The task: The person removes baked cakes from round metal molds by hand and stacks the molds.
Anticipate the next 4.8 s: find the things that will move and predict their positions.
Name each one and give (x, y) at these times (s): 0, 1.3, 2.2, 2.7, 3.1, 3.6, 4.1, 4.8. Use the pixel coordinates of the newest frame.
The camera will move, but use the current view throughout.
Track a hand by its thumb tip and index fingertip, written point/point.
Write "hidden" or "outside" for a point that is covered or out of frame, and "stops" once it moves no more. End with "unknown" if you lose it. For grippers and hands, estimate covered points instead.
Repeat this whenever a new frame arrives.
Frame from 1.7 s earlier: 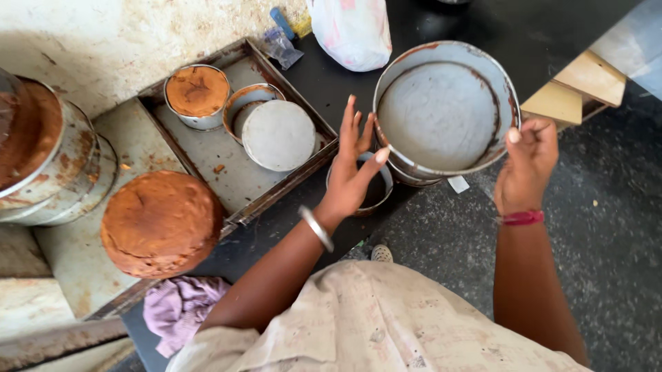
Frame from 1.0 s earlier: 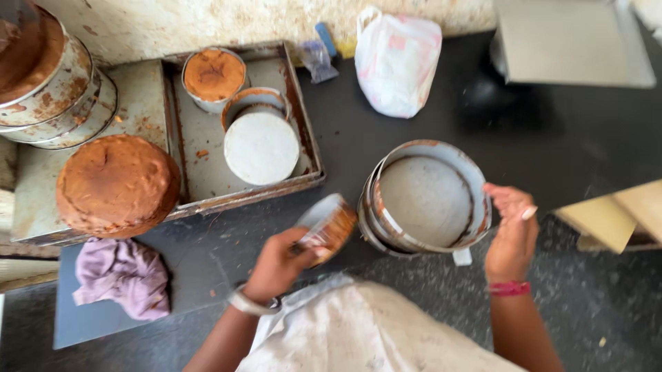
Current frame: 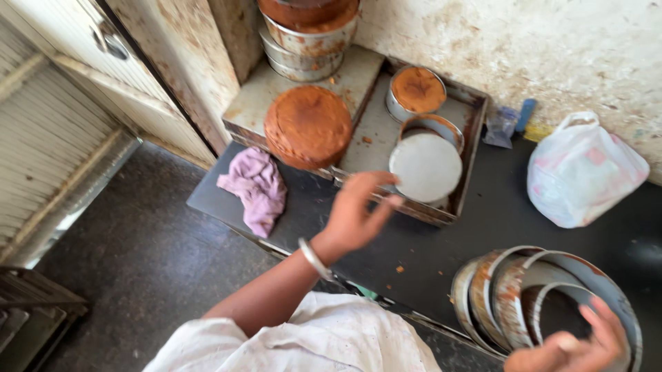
large stained metal mold: (310, 33) (310, 33) (310, 33) (310, 33) (310, 33) outside (331, 123) (324, 112)
round golden-brown cake: (308, 127) (424, 100) (425, 129) stops
round brown cake with cracked top: (305, 8) (305, 8) outside (442, 52) (439, 73) (440, 91) stops
round cake with Times newspaper lining: (316, 20) (316, 20) (316, 20) (316, 20) (316, 20) outside (336, 151) hidden
left hand: (398, 202)/(394, 182) (298, 80)/(306, 64) outside (318, 58)/outside (268, 29)/outside (257, 13)/outside (266, 123)/(269, 94) (303, 125)/(294, 85)
right hand: (563, 333)/(581, 316) (442, 118)/(454, 115) outside (430, 55)/(451, 33) (404, 72)/(417, 61) (334, 26)/outside (381, 144)/(370, 140) (346, 126)/(358, 105)

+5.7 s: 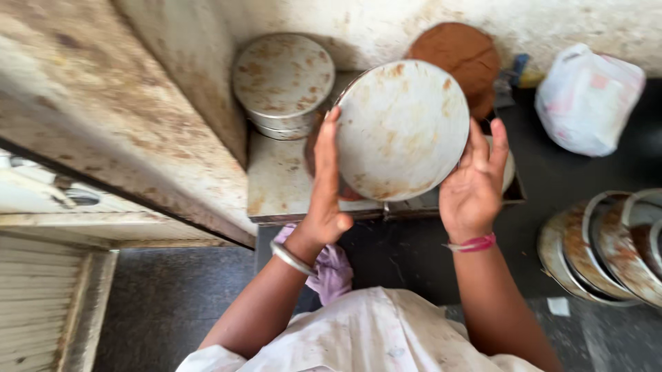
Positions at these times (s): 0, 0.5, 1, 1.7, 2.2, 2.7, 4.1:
large stained metal mold: (399, 130) (504, 249) outside (632, 241) (645, 235) stops
small pale metal mold: (507, 167) (507, 167) (507, 167) (507, 167) (507, 167) (473, 161) outside
left hand: (350, 223)/(341, 118) (408, 182)/(435, 189) (661, 189)/outside (580, 237)/(563, 212) (530, 202)/(519, 191) (452, 175)/(437, 144) (472, 219)/(466, 211)
right hand: (489, 164)/(492, 127) (624, 265)/(615, 252) outside outside outside (486, 195)/(538, 163) (571, 250)/(566, 253)

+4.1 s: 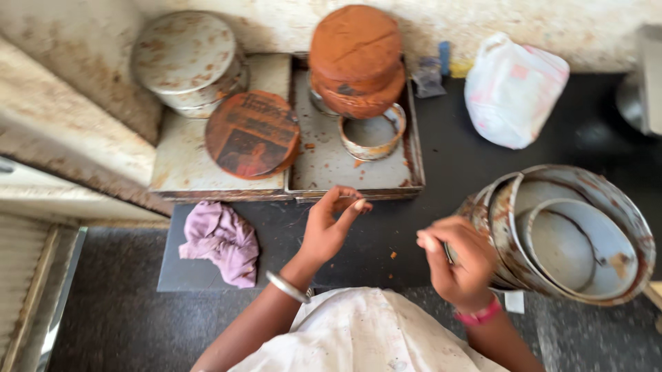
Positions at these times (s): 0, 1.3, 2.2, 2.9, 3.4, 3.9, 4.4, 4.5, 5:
large rust-spotted metal mold: (188, 58) (188, 58) (198, 43) (321, 140) (516, 285) (622, 209) stops
small crusted metal mold: (371, 131) (371, 131) (371, 131) (371, 131) (371, 131) (371, 131) (371, 131) (371, 131) (384, 121)
left hand: (362, 204)/(361, 197) (183, 98)/(164, 89) (170, 69)/(130, 66) (236, 182)/(241, 135) (385, 268)/(434, 241) (517, 236)/(552, 187) (472, 250)/(488, 186) (433, 237)/(439, 181) (324, 224)/(324, 183)
right hand: (429, 233)/(426, 236) (306, 207)/(303, 203) (220, 29)/(227, 20) (379, 198)/(384, 157) outside/(632, 363) (639, 323)/outside outside (597, 265)/(607, 241) (374, 137)/(382, 128)

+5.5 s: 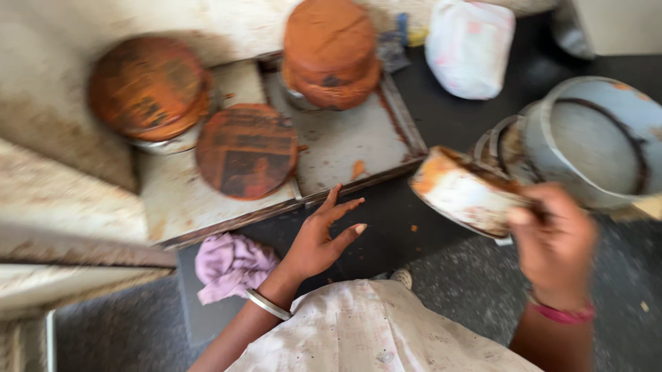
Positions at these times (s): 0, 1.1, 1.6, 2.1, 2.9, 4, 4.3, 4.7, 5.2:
small crusted metal mold: (468, 194) (599, 122) stops
left hand: (361, 231)/(360, 202) (437, 215)/(434, 196) (393, 220)/(391, 204) (375, 227)/(376, 212) (432, 220)/(429, 204) (421, 224)/(420, 207) (391, 226)/(389, 209) (363, 227)/(360, 213) (341, 200)/(331, 184)
right hand: (513, 206)/(519, 205) (517, 221)/(518, 222) (454, 222)/(459, 220) (454, 217)/(461, 214) (498, 229)/(501, 203) (533, 224)/(536, 196) (447, 246)/(445, 215) (405, 229)/(396, 195) (380, 64)/(366, 67)

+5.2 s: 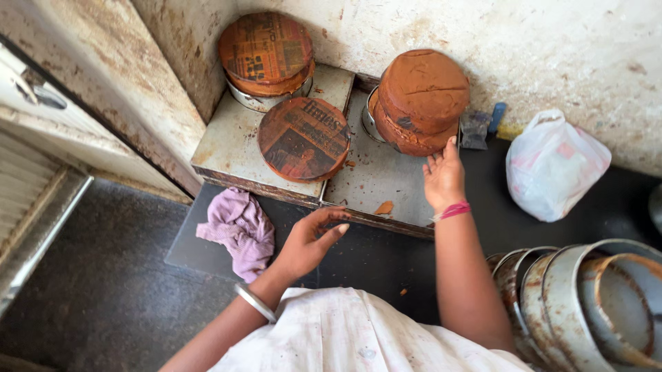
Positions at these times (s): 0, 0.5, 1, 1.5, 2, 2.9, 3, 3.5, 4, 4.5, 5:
round golden-brown cake: (414, 136) (414, 136) (418, 151) (415, 206) (376, 194) stops
round brown cake with cracked top: (424, 91) (424, 91) (435, 105) (423, 179) (408, 177) stops
round cake with Times newspaper lining: (304, 138) (304, 138) (304, 138) (304, 138) (304, 138) (304, 138) (304, 138) (304, 138) (288, 145) (336, 140) (393, 194)
round cake with orange newspaper lining: (265, 49) (265, 49) (265, 49) (265, 49) (265, 49) (275, 52) (282, 46) (295, 70) (298, 137) (361, 130) (433, 161)
left hand: (345, 229)/(346, 212) (406, 91)/(388, 81) (431, 93)/(414, 67) (408, 183)/(379, 142) (308, 155)/(307, 142) (268, 74)/(216, 44) (271, 79)/(225, 35) (261, 124)/(210, 65) (257, 141)/(264, 129) (300, 130)/(303, 101) (380, 114)/(407, 96)
right hand: (453, 142)/(442, 138) (440, 154)/(443, 148) (466, 158)/(441, 147) (461, 192)/(451, 179) (437, 214)/(464, 195) (308, 68)/(329, 61) (319, 62)/(321, 64) (348, 104)/(354, 83) (355, 136)/(353, 136) (389, 154)/(471, 123) (444, 231)/(474, 193)

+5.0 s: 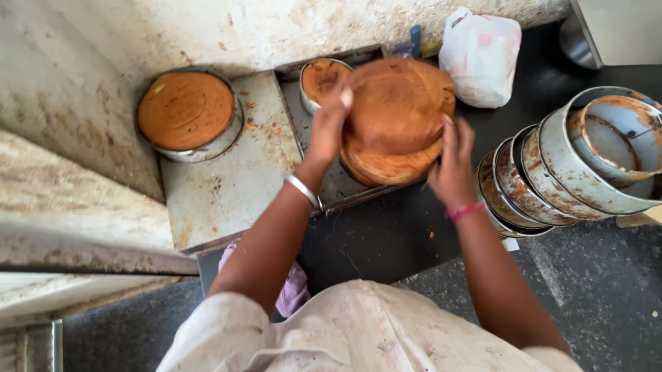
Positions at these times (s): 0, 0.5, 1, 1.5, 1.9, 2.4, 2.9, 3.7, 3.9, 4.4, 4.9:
large metal mold with burnt marks: (190, 119) (190, 119) (190, 119) (190, 119) (197, 118) (168, 58) (225, 120) (271, 117) (324, 140) outside outside
round cake with orange newspaper lining: (398, 105) (406, 95) (401, 102) (412, 92) stops
golden cake with dark newspaper lining: (186, 110) (186, 110) (186, 110) (186, 110) (186, 110) (131, 68) (180, 171) stops
left hand: (337, 90)/(347, 60) (370, 104)/(355, 76) (363, 109)/(340, 84) (190, 139)/(160, 133) (189, 148)/(140, 143) (144, 154)/(71, 112) (228, 174)/(181, 136) (125, 284)/(101, 173) (199, 284)/(168, 171) (508, 241)/(480, 117) (594, 180)/(577, 94)
right hand: (437, 159)/(448, 114) (463, 117)/(453, 98) (466, 126)/(459, 99) (297, 149)/(289, 144) (232, 115)/(238, 94) (266, 76)/(251, 13) (276, 122)/(270, 92) (366, 144)/(420, 62) (424, 195)/(463, 117) outside outside

